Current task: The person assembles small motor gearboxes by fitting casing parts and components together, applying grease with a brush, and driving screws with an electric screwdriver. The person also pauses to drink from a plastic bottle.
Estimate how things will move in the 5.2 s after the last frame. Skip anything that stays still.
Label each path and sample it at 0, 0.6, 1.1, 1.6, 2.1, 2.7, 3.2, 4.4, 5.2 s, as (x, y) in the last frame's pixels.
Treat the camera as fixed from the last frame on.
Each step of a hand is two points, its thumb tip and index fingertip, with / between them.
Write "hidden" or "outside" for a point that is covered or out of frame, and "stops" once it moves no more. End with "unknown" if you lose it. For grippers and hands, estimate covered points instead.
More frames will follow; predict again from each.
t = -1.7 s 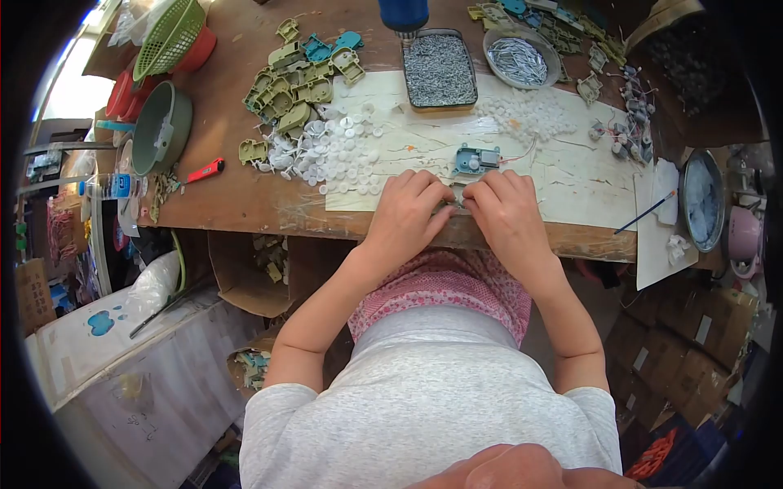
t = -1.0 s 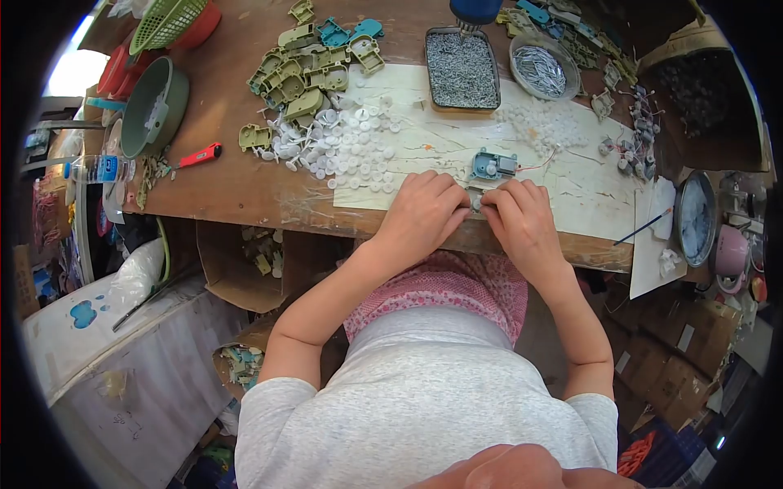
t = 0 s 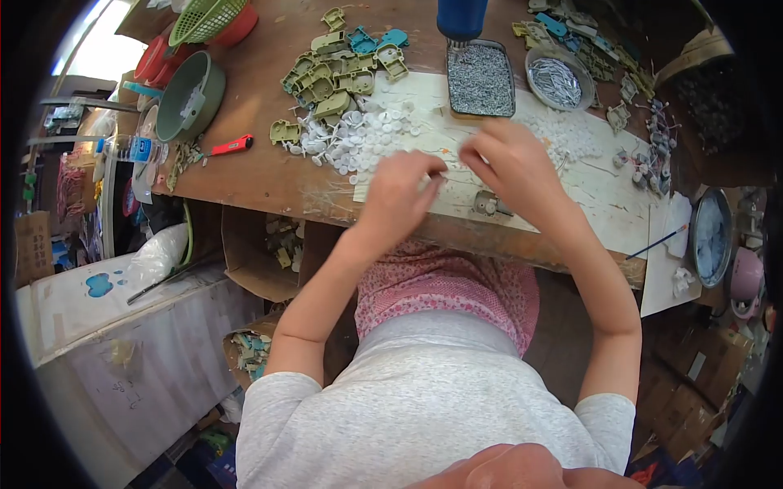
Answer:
thin blue grease brush: (656, 242) (656, 242) (656, 242) (656, 242) (656, 242) (661, 243) (716, 277) (571, 196) (564, 231)
left hand: (437, 185)/(441, 173) (413, 103)/(409, 97) (451, 136)/(452, 122) (467, 201)/(472, 183) (474, 216)/(485, 209) (476, 192)/(499, 189) (461, 177)/(483, 174) (484, 184)/(480, 174) (474, 221)/(467, 208)
right hand: (470, 163)/(474, 156) (511, 156)/(516, 151) (505, 182)/(503, 172) (514, 211)/(515, 195) (519, 217)/(515, 196) (661, 254)/(663, 243) (718, 275)/(719, 275) (582, 207)/(587, 202) (576, 243)/(583, 236)

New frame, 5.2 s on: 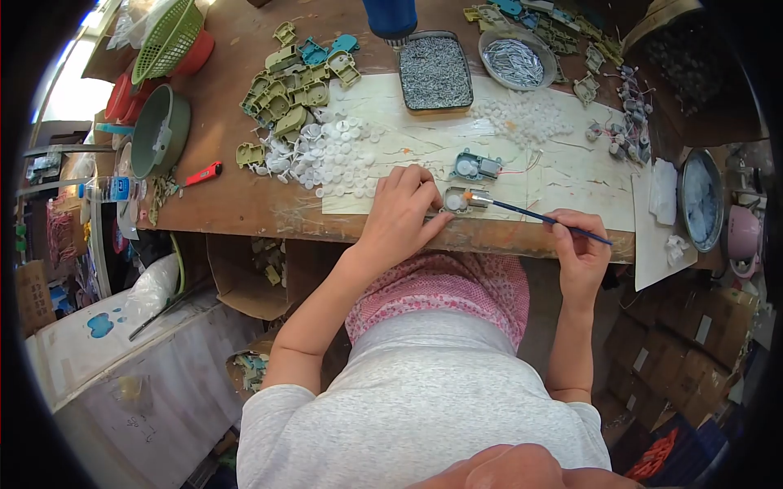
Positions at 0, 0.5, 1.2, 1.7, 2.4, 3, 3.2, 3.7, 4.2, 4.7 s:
olive gearbox base with motor: (464, 199) (465, 198) (467, 203) (467, 203) (467, 203) (467, 203) (467, 203) (475, 204) (483, 205) (490, 206)
olive gearbox cover: hidden hidden hidden hidden (416, 142) (478, 174) (480, 173) (479, 197) (478, 203) (471, 200)
olive gearbox cover: hidden hidden hidden hidden (367, 144) (433, 164) (435, 164) (439, 177) (441, 189) (436, 244)
thin blue grease brush: (538, 216) (504, 259) (643, 217) (643, 209) stops
left hand: (444, 218)/(434, 206) (445, 217)/(434, 207) (417, 196)/(409, 179) (324, 91)/(314, 64) (400, 149)/(404, 123) (468, 170)/(467, 147) (470, 170)/(469, 151) (472, 182)/(473, 171) (472, 198)/(472, 187) (435, 231)/(460, 213)
right hand: (553, 227)/(559, 219) (514, 288)/(513, 280) (646, 232)/(645, 212) (442, 172)/(434, 160) (437, 172)/(434, 160) (540, 217)/(541, 203) (522, 208)/(520, 196) (505, 203)/(505, 196) (503, 223)/(505, 193) (495, 216)/(496, 193)

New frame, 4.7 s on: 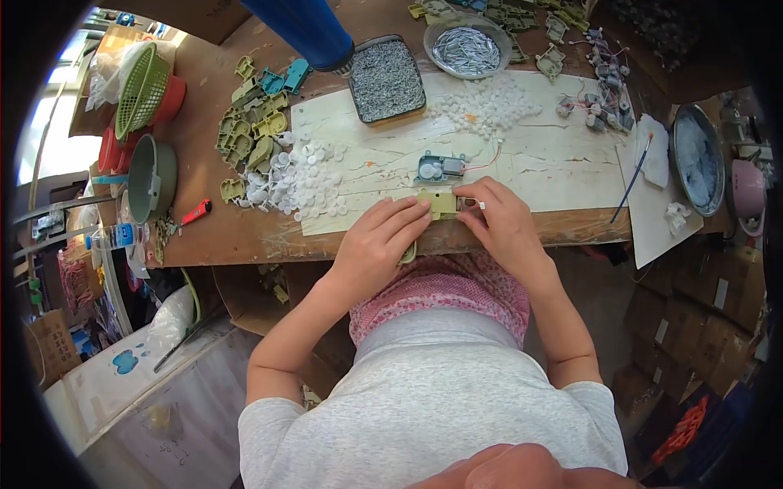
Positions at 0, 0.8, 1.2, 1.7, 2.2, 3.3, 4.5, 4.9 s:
olive gearbox cover: (407, 252) (374, 205) (437, 155) (448, 166) (444, 171) stops
left hand: (405, 240)/(426, 218) (388, 207)/(390, 187) (421, 159)/(423, 138) (440, 155)/(439, 141) (406, 198)/(430, 172) (384, 108)/(384, 103) (390, 175)/(386, 170) (420, 183)/(418, 177)
right hand: (466, 214)/(462, 192) (530, 185)/(527, 172) (487, 165)/(482, 159) (483, 178)/(481, 154) (467, 182)/(460, 154) (414, 84)/(405, 78) (393, 94)/(394, 86) (403, 93)/(407, 87)

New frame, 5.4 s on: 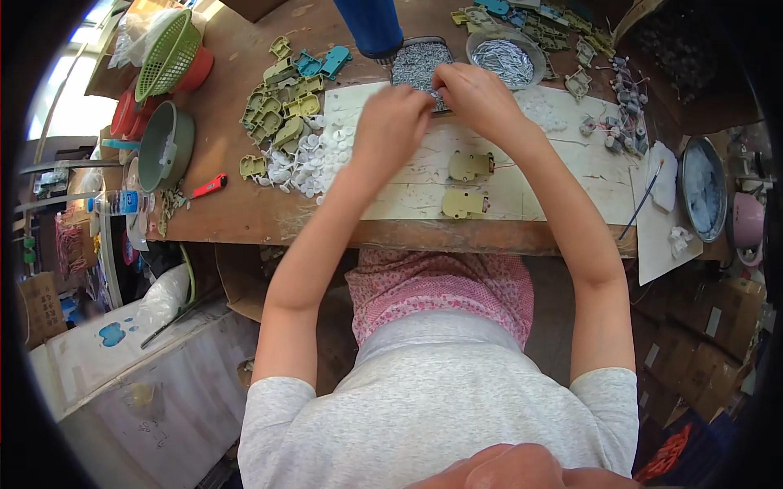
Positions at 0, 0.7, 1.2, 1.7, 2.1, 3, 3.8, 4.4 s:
olive gearbox cover: (470, 165) (470, 165) (470, 165) (467, 158) (466, 157) (455, 157) (461, 160) (457, 153)
blue electric screwdriver: (369, 24) (369, 24) (369, 24) (411, 39) (507, 41) (492, 79) (506, 199) (675, 183)
left hand: (429, 116)/(427, 108) (438, 158)/(438, 148) (451, 227)/(454, 219) (453, 176)/(459, 144) (453, 175)/(458, 144) (453, 176)/(456, 143) (446, 221)/(449, 193) (495, 206)/(499, 179)
right hand: (443, 92)/(443, 85) (469, 198)/(472, 187) (468, 195)/(472, 179) (388, 7)/outside (499, 78)/(480, 43) (498, 140)/(463, 75) (540, 242)/(488, 141) (677, 256)/(602, 99)

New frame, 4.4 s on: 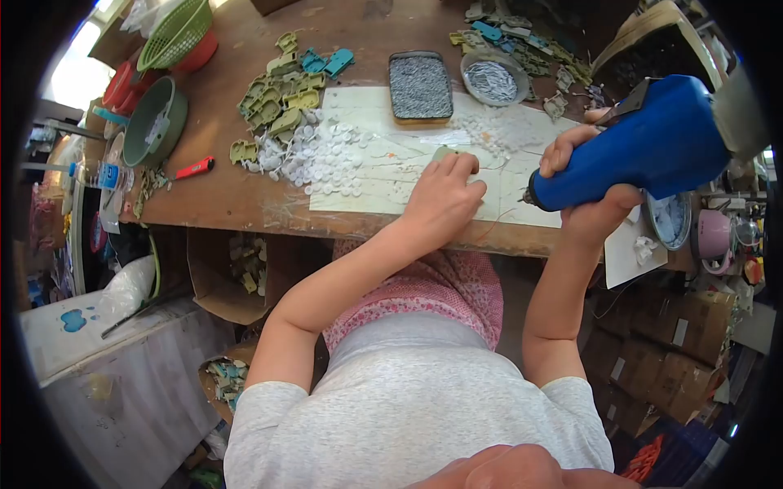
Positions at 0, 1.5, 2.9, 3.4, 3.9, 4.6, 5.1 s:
blue electric screwdriver: (636, 147) outside stops
clear plastic water bottle: (100, 175) (100, 175) (104, 171) (467, 165) (510, 135) (522, 337) (305, 173)
blue bottle cap: (72, 170) hidden hidden hidden (487, 91) (577, 187) (720, 179)
left hand: (477, 205)/(482, 179) (237, 190)/(230, 168) (164, 193)/(119, 127) (485, 208)/(471, 93) (518, 182)/(494, 79) (391, 267)/(533, 390) (429, 256)/outside
right hand: (644, 205)/(579, 106) (452, 123)/(476, 66) (238, 155)/outside unknown

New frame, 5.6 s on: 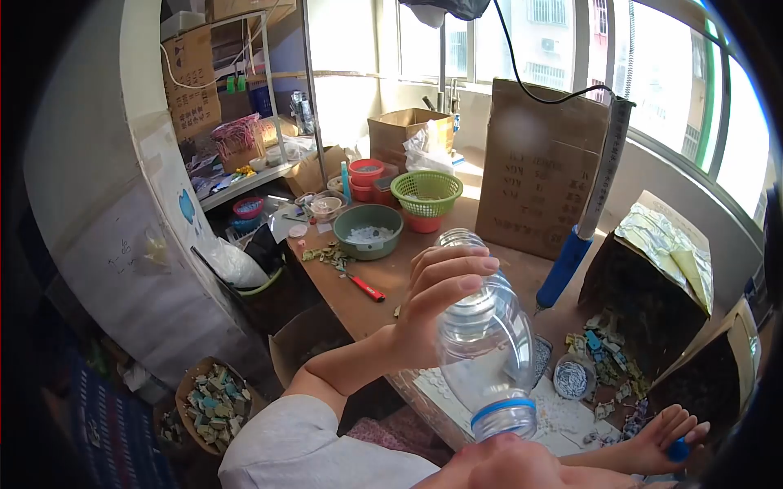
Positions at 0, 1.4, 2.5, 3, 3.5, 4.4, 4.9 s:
clear plastic water bottle: (481, 333) (482, 293) (488, 289) (489, 289) (485, 285) (467, 353) (444, 419)
blue bottle cap: (678, 450) (680, 450) hidden hidden (679, 450) (665, 435) (502, 397)
left hand: (502, 333)/(476, 280) (520, 285)/(465, 264) (524, 285)/(474, 261) (520, 284)/(479, 260) (519, 284)/(474, 255) (465, 384)/(473, 304) (416, 438)/(476, 422)

